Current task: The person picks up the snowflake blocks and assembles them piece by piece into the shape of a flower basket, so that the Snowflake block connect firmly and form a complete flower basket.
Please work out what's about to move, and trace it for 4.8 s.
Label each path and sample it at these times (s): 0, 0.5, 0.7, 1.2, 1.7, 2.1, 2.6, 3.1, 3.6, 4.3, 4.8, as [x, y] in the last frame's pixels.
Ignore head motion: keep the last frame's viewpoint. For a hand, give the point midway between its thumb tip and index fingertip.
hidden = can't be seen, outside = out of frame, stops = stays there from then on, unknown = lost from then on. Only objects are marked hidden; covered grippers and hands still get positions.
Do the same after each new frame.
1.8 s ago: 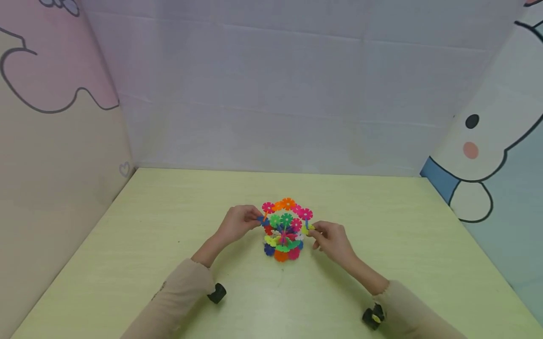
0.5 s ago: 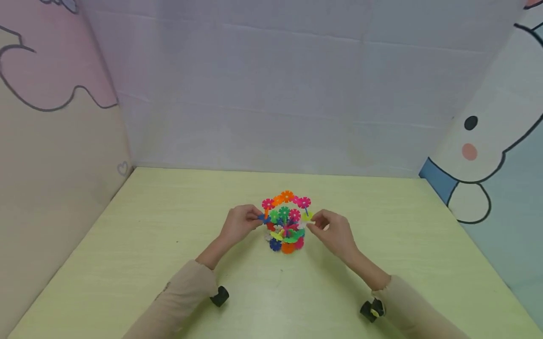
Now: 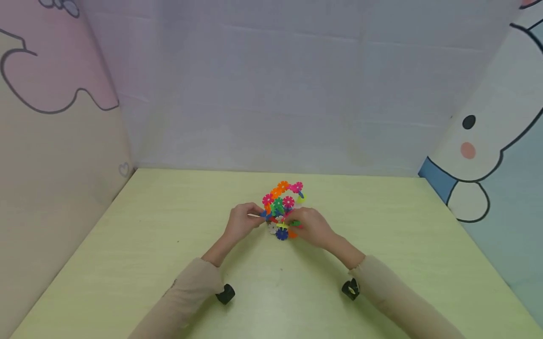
colorful snowflake block flower basket: [283, 212] [284, 208] [284, 207] [283, 199] [281, 197] [281, 197] [281, 198] [281, 209] [276, 212] [274, 212] [272, 210]
left hand: [263, 217] [265, 216] [267, 216] [271, 204] [271, 199] [271, 201] [271, 201] [259, 209] [248, 207] [285, 222] [284, 221]
right hand: [284, 228] [272, 222] [275, 221] [279, 209] [279, 204] [278, 203] [277, 204] [307, 197] [298, 205] [296, 209] [295, 210]

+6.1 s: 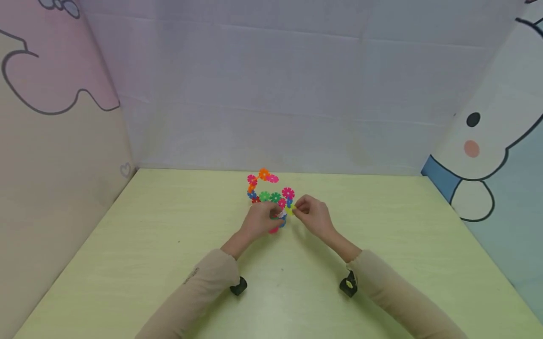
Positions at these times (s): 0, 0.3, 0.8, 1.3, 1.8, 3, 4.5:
colorful snowflake block flower basket: [270, 202] [271, 203] [271, 198] [272, 198] [273, 198] [274, 210] [277, 211]
left hand: [281, 218] [282, 217] [278, 206] [278, 208] [280, 211] [281, 186] [271, 185]
right hand: [293, 209] [292, 210] [288, 198] [287, 201] [288, 205] [294, 199] [295, 193]

